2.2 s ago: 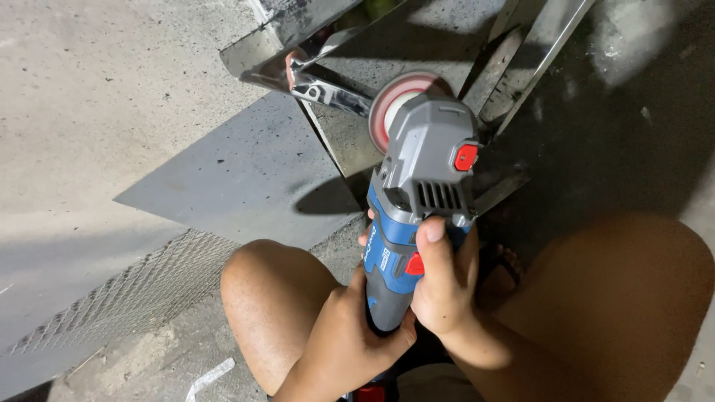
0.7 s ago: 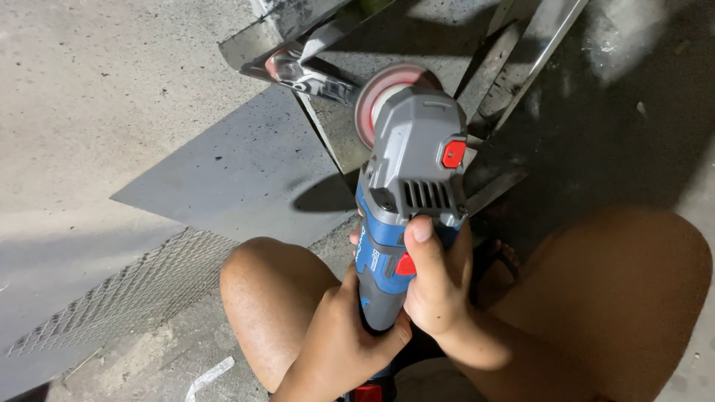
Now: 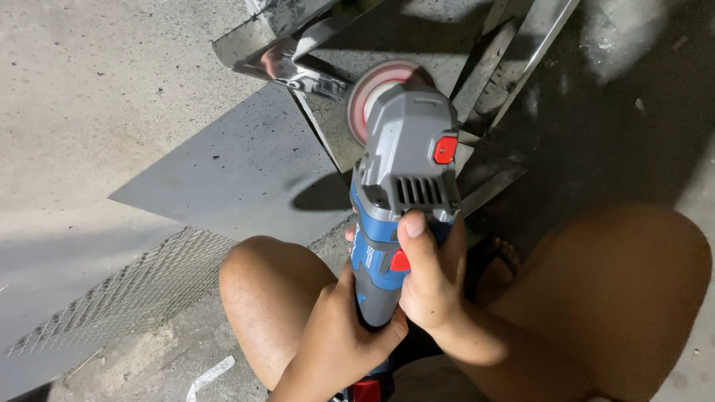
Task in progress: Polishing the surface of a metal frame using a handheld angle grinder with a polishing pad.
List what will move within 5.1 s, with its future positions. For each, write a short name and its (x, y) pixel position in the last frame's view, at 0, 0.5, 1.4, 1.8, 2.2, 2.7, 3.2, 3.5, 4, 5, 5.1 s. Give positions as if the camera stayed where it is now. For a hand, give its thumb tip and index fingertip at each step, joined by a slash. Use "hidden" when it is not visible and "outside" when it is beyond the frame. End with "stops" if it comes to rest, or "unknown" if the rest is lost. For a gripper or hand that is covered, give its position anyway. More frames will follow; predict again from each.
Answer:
blue and gray angle grinder: (400, 195) (388, 198) (410, 203) (430, 220) (423, 212) (413, 214) (431, 215) (427, 217) (429, 218) (441, 222) (444, 220)
left hand: (399, 320)/(381, 273) (399, 321)/(377, 275) (405, 327)/(386, 282) (418, 341)/(394, 287) (418, 337)/(401, 283) (424, 334)/(401, 284) (425, 336)/(408, 281) (425, 339)/(405, 287) (426, 340)/(408, 287) (439, 355)/(421, 291) (441, 355)/(422, 290)
right hand: (405, 227)/(403, 173) (393, 229)/(398, 161) (421, 236)/(395, 194) (467, 242)/(413, 209) (445, 233)/(432, 190) (438, 233)/(442, 171) (460, 228)/(434, 188) (449, 236)/(436, 182) (453, 232)/(428, 190) (456, 249)/(485, 179) (461, 244)/(511, 165)

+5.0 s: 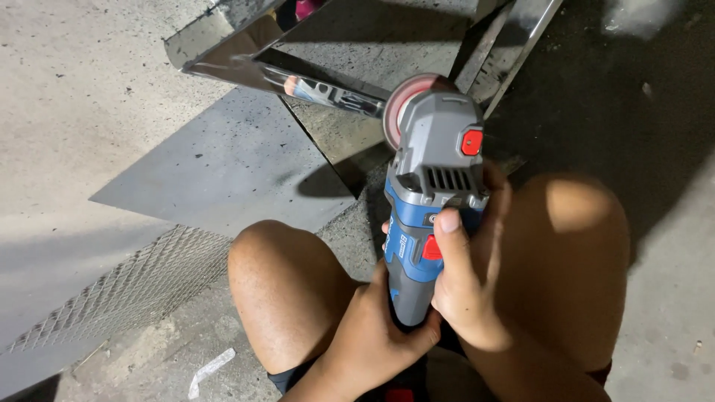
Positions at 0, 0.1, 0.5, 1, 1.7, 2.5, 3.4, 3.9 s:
blue and gray angle grinder: (430, 195) (433, 192) (431, 189) (423, 182) (424, 197) (424, 186) (420, 179) (421, 180)
right hand: (444, 215)/(470, 151) (448, 210)/(494, 136) (452, 203)/(480, 132) (444, 197)/(475, 116) (441, 212)/(480, 136) (447, 202)/(473, 119) (442, 193)/(469, 107) (440, 195)/(467, 111)

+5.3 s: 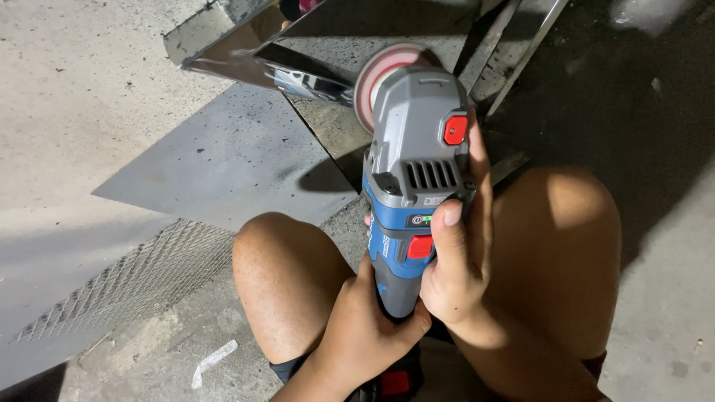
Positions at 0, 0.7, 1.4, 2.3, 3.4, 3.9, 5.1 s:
blue and gray angle grinder: (413, 192) (424, 198) (420, 196) (422, 195) (407, 196) (404, 207) (402, 208)
right hand: (445, 209)/(467, 123) (452, 215)/(487, 139) (381, 226)/(474, 134) (381, 225)/(477, 130) (368, 227)/(463, 127) (362, 235)/(461, 142) (360, 239)/(454, 141)

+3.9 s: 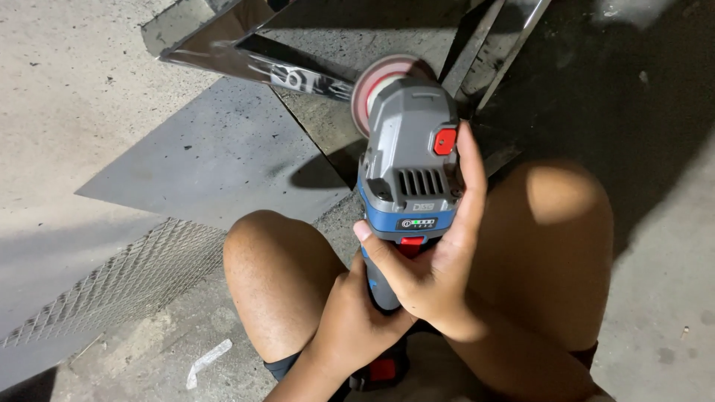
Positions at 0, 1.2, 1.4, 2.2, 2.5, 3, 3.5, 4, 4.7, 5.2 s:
blue and gray angle grinder: (406, 201) (403, 202) (409, 199) (420, 197) (421, 193) (412, 199) (423, 193) (409, 197) (419, 190) (407, 195)
right hand: (363, 229)/(463, 135) (361, 233)/(456, 133) (368, 228)/(460, 133) (379, 226)/(471, 136) (383, 223)/(475, 137) (374, 229)/(467, 139) (385, 220)/(475, 140) (370, 228)/(466, 132) (380, 219)/(469, 131) (367, 228)/(463, 126)

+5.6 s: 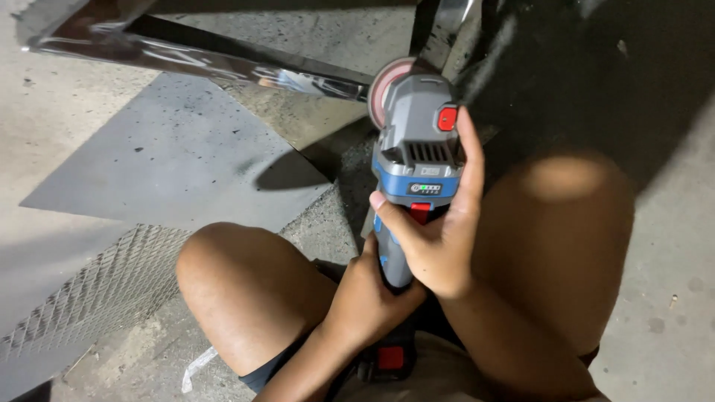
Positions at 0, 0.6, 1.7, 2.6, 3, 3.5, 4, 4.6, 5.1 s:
blue and gray angle grinder: (417, 174) (438, 168) (434, 169) (430, 172) (443, 176) (436, 171) stops
left hand: (417, 288)/(390, 240) (432, 284)/(413, 226) (429, 283)/(408, 231) (428, 279)/(403, 228) (425, 283)/(401, 227) (427, 281)/(406, 230) (426, 280)/(401, 235) stops
right hand: (379, 202)/(461, 115) (402, 195)/(485, 108) (396, 193)/(479, 110) (392, 197)/(476, 109) (406, 196)/(489, 124) (399, 190)/(480, 117) (400, 191)/(480, 117) (395, 193)/(475, 115) (395, 194)/(472, 115)

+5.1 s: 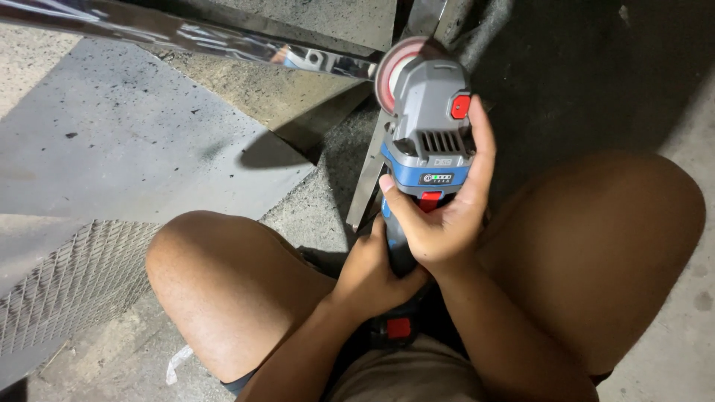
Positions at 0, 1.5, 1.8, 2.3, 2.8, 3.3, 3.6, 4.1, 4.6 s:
blue and gray angle grinder: (428, 165) (431, 163) (437, 161) (448, 162) (445, 161) (440, 161) (446, 160) (441, 160) (433, 160)
left hand: (421, 272)/(396, 227) (423, 274)/(401, 227) (422, 279)/(403, 224) (436, 277)/(408, 217) (435, 269)/(409, 214) (438, 269)/(408, 213) (435, 271)/(409, 216) (436, 270)/(406, 216) (432, 277)/(407, 227)
right hand: (392, 185)/(470, 105) (394, 182)/(477, 104) (396, 181)/(471, 120) (402, 183)/(466, 136) (411, 183)/(462, 136) (394, 182)/(447, 139) (407, 181)/(462, 138) (394, 181)/(450, 138) (392, 183)/(442, 135)

